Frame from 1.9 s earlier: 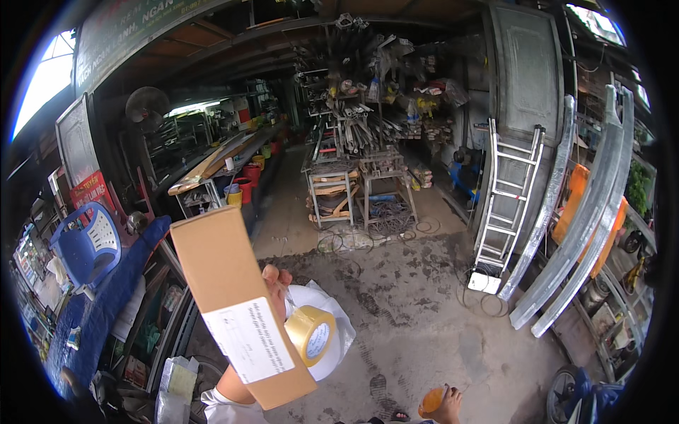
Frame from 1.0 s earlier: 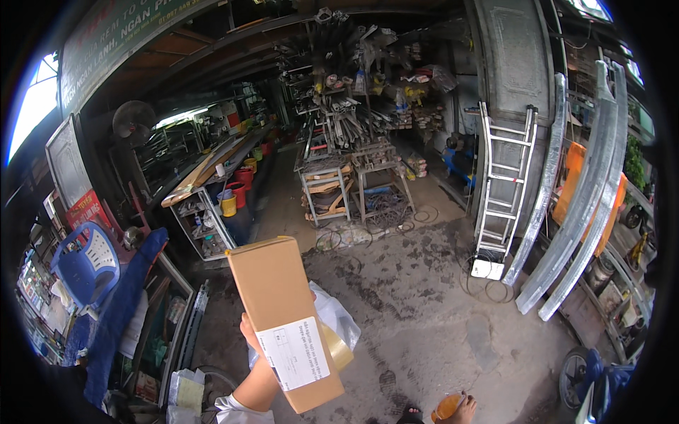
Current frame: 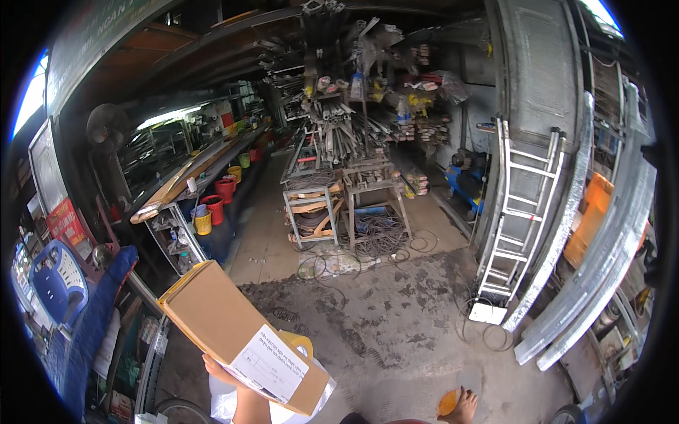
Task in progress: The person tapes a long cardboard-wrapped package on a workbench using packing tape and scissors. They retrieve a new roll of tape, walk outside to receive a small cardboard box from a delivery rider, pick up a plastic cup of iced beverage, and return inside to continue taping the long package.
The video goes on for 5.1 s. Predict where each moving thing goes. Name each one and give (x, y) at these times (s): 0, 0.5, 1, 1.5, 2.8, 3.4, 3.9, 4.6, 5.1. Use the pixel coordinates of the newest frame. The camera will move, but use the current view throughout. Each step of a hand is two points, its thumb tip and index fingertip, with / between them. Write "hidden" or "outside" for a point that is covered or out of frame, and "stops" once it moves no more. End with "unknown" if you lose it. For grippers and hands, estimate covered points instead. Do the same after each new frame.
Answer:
small cardboard box with labels: (244, 339) (241, 249) (220, 198) (181, 190) (93, 251) (69, 283) (68, 318) (61, 308) (63, 313)
plastic cup of iced orange drink: (450, 402) (410, 337) (345, 252) (266, 227) (127, 296) (97, 311) (55, 341) (63, 352) (59, 344)
left hand: (205, 344)/(216, 320) (225, 285)/(234, 275) (213, 248)/(211, 255) (184, 250)/(184, 258) (118, 295)/(122, 302) (96, 326)/(101, 336) (93, 342)/(100, 353) (92, 345)/(99, 352) (93, 349)/(100, 355)
right hand: (436, 420)/(462, 387) (401, 342)/(418, 314) (340, 256)/(337, 233) (265, 229)/(256, 215) (128, 286)/(114, 287) (94, 301)/(84, 305) (53, 337)/(48, 334) (56, 350)/(51, 342) (91, 346)/(96, 353)

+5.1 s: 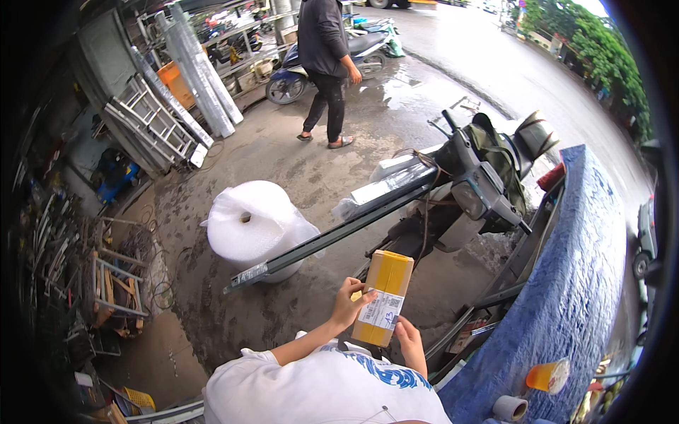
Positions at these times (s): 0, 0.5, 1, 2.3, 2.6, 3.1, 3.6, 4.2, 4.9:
small cardboard box with labels: (383, 298) (442, 257) (406, 168) (567, 312) (572, 304) (562, 284) hidden hidden hidden
roll of clear packing tape: hidden (367, 312) (343, 312) (305, 248) (344, 245) (341, 242) (197, 351) (140, 336) (76, 310)
left hand: (374, 294)/(371, 294) (367, 285)/(377, 285) (343, 290)/(349, 284) (292, 219)/(291, 198) (324, 227)/(321, 210) (329, 239)/(318, 219) (171, 345)/(158, 335) (128, 311)/(130, 307) (62, 299)/(60, 297)
right hand: (396, 327)/(392, 317) (434, 290)/(418, 280) (474, 200)/(445, 204) (564, 315)/(557, 315) (554, 304)/(556, 321) (341, 271)/(354, 234) (226, 356)/(215, 341) (161, 336)/(161, 336) (85, 313)/(88, 315)

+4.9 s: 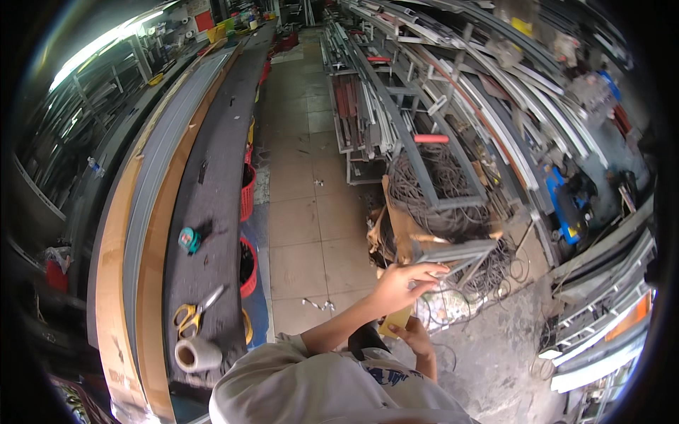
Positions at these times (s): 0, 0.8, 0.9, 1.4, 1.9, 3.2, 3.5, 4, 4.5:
roll of clear packing tape: (396, 321) (303, 88) (304, 80) (285, 31) (235, 25) (213, 56) (218, 46) (215, 46) (226, 48)
left hand: (432, 285)/(441, 272) (300, 51)/(295, 42) (304, 44)/(300, 35) (259, 21)/(252, 15) (203, 24)/(202, 22) (198, 69)/(196, 75) (221, 55)/(216, 55) (232, 56)/(227, 54) (230, 58)/(221, 60)
right hand: (389, 329)/(387, 319) (303, 105)/(305, 108) (307, 99)/(309, 102) (293, 36)/(290, 40) (240, 12)/(233, 17) (210, 40)/(209, 46) (213, 44)/(214, 49) (209, 42)/(208, 48) (218, 44)/(219, 50)

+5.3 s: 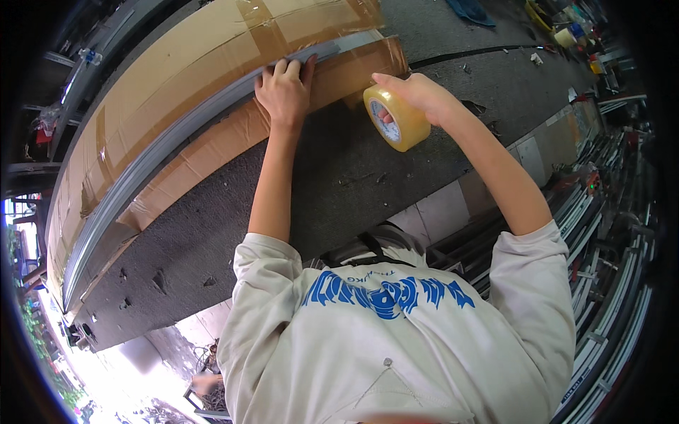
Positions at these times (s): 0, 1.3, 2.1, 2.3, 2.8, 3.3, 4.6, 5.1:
roll of clear packing tape: (396, 117) (402, 117) (413, 133) (413, 129) (408, 130) (393, 130) (403, 123) (385, 122)
left hand: (314, 60)/(298, 69) (369, 92)/(342, 51) (367, 88)/(321, 43) (363, 90)/(325, 44) (375, 41)/(348, 12) outside (389, 94)/(378, 67) (379, 116)/(348, 96)
right hand: (372, 76)/(381, 105) (369, 73)/(382, 93) (370, 95)/(389, 112) (372, 95)/(383, 106) (369, 98)/(367, 103) (374, 98)/(380, 122) (404, 87)/(390, 98) (396, 119)/(397, 134)

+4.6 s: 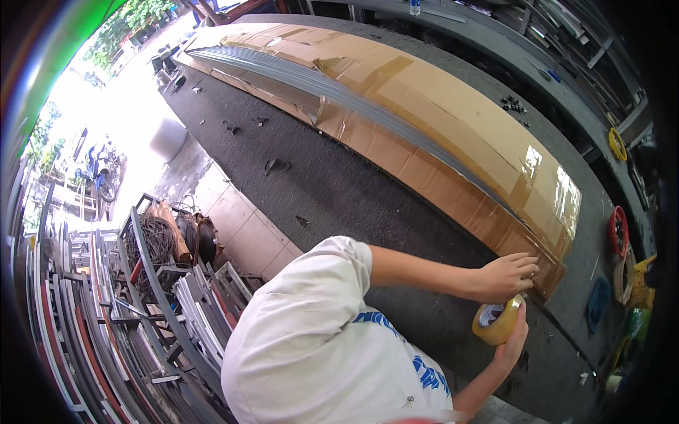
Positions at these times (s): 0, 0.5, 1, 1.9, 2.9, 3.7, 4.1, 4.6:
roll of clear packing tape: (499, 320) (498, 308) (471, 294) (491, 313) (453, 369) (363, 381) (331, 334) (342, 234)
black-handled scissors: (610, 365) (610, 365) (610, 365) (572, 349) (572, 315) (515, 331) stops
left hand: (519, 299)/(534, 281) (501, 303)/(503, 270) (482, 276)/(472, 255) (500, 294)/(486, 301) (442, 368)/(436, 357) (345, 417)/(343, 383) (327, 379)/(315, 344) (359, 269)/(330, 258)
right hand: (526, 305)/(513, 300) (506, 316)/(491, 321) (599, 357)/(597, 357) (572, 367)/(565, 354) (547, 331)/(557, 305) (528, 327)/(535, 319) (337, 380)/(356, 344) (371, 243)/(369, 246)

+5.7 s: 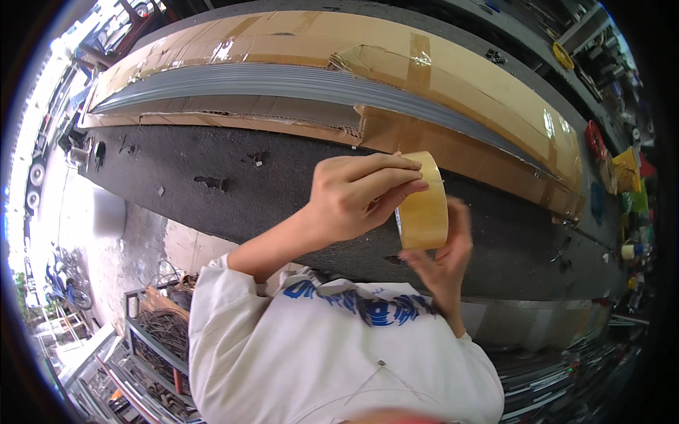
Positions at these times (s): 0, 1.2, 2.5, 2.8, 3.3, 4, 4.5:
roll of clear packing tape: (421, 201) (243, 30) (242, 82) (231, 139) (251, 155) (254, 153) (248, 144)
left hand: (417, 187)/(415, 175) (309, 38)/(307, 38) (238, 57)/(243, 41) (238, 70)/(245, 57) (239, 61)/(240, 53) (245, 97)/(255, 63) (239, 138)/(247, 110)
right hand: (398, 255)/(430, 197) (232, 23)/(244, 31) (235, 42)/(236, 55) (220, 114)/(224, 122) (246, 119)/(246, 134) (255, 112)/(257, 130) (251, 112)/(248, 119)

